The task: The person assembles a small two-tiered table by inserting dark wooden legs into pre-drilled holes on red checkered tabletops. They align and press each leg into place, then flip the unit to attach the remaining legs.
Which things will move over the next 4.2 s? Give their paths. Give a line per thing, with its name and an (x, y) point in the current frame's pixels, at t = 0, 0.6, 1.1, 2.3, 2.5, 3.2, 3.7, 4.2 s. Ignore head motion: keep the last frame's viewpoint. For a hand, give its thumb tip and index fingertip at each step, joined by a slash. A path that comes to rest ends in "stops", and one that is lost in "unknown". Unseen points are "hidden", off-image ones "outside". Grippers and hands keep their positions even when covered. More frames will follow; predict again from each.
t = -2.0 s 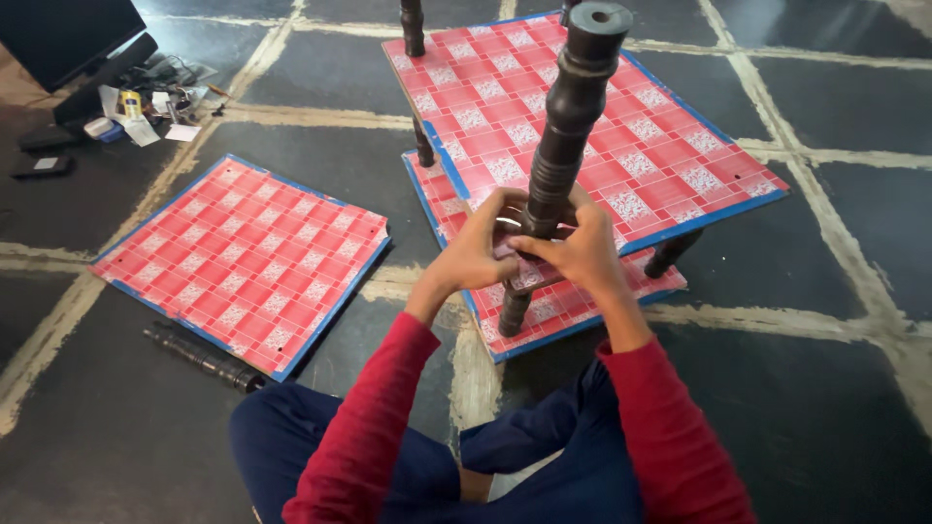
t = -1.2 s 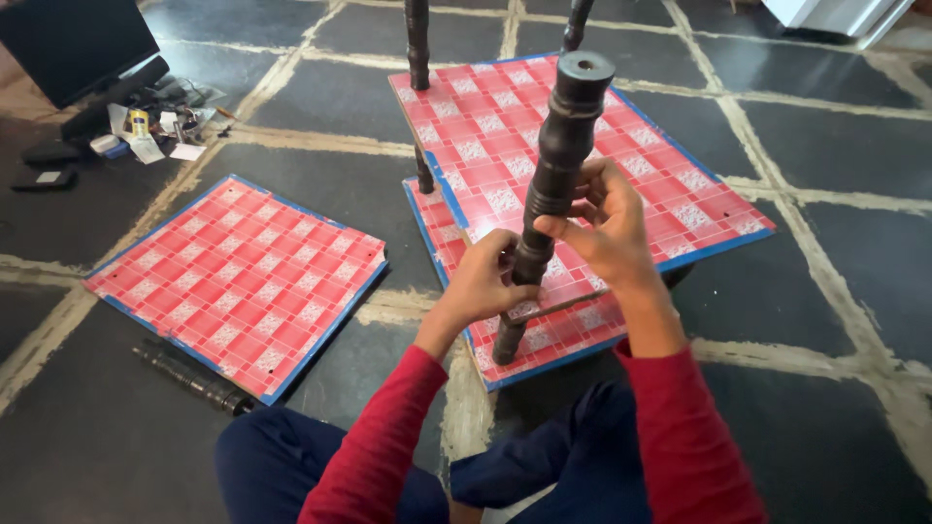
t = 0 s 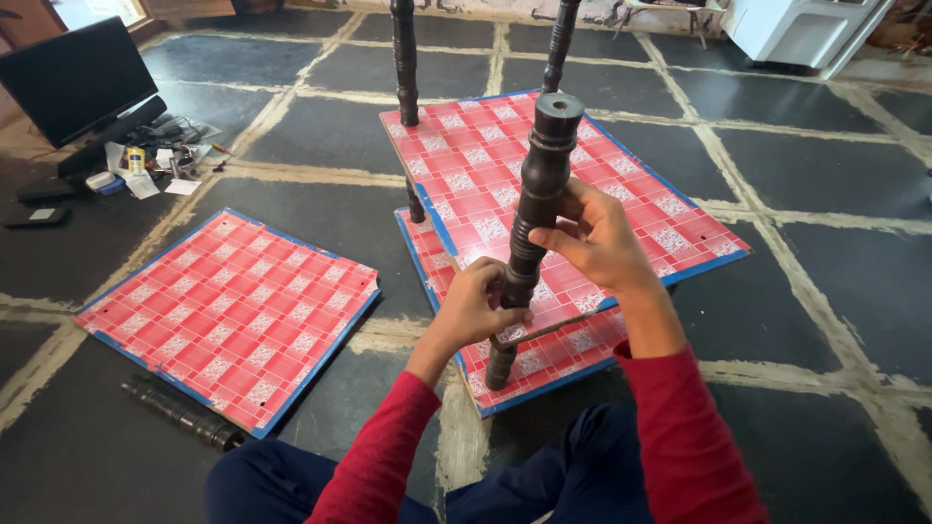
right hand: (530, 237)/(534, 191) (533, 240)/(536, 195) (522, 235)/(538, 192) (526, 238)/(530, 202) (517, 235)/(528, 203) (521, 236)/(529, 209) (523, 237)/(520, 192) (505, 216)/(513, 211)

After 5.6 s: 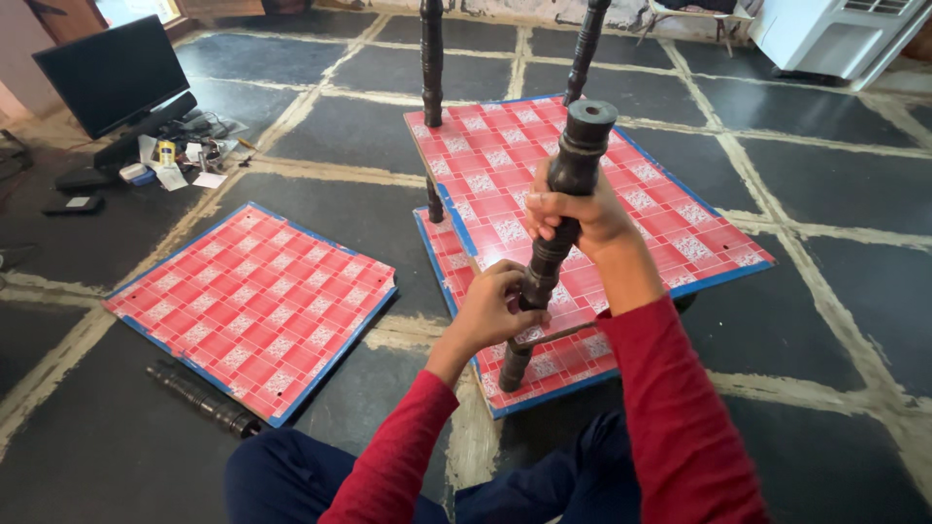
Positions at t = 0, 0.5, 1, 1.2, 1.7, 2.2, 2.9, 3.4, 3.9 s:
left hand: (545, 320)/(531, 295) (546, 322)/(532, 294) (548, 320)/(533, 291) (546, 321)/(532, 293) (549, 325)/(535, 296) (527, 313)/(532, 272) (504, 302)/(526, 267) (509, 300)/(528, 268) (521, 370)/(487, 327)
right hand: (537, 205)/(552, 201) (526, 193)/(544, 201) (525, 195)/(541, 195) (555, 185)/(551, 167) (537, 161)/(554, 163) (547, 200)/(545, 183) (530, 212)/(536, 214) (528, 205)/(531, 213) (733, 251)/(746, 251)

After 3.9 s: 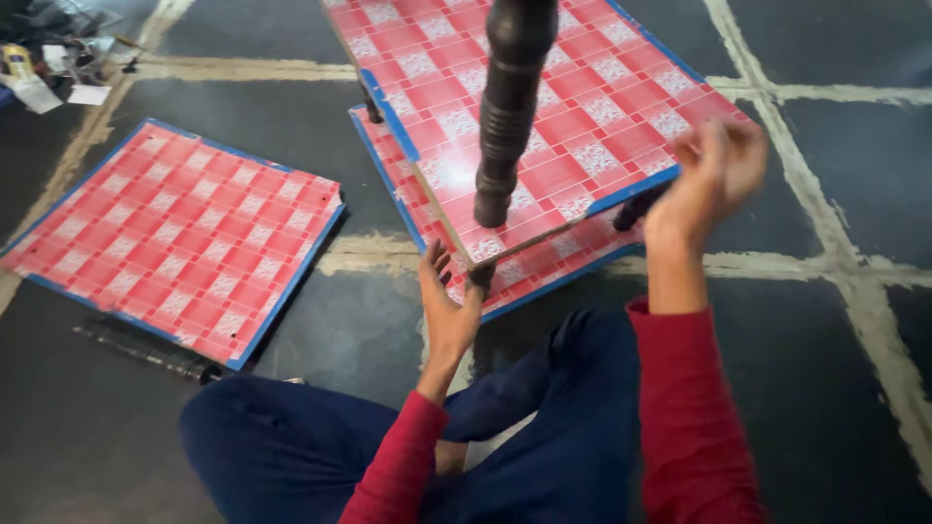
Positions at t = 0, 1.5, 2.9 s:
dark turned wooden leg: (507, 105) (337, 61) outside
red checkered two-tier table: (536, 114) (502, 87) (488, 81)
left hand: (476, 282)/(435, 240) (412, 211)/(400, 209) (358, 157)/(347, 155)
right hand: (710, 126)/(724, 125) (595, 205)/(628, 191) (534, 245)/(551, 231)

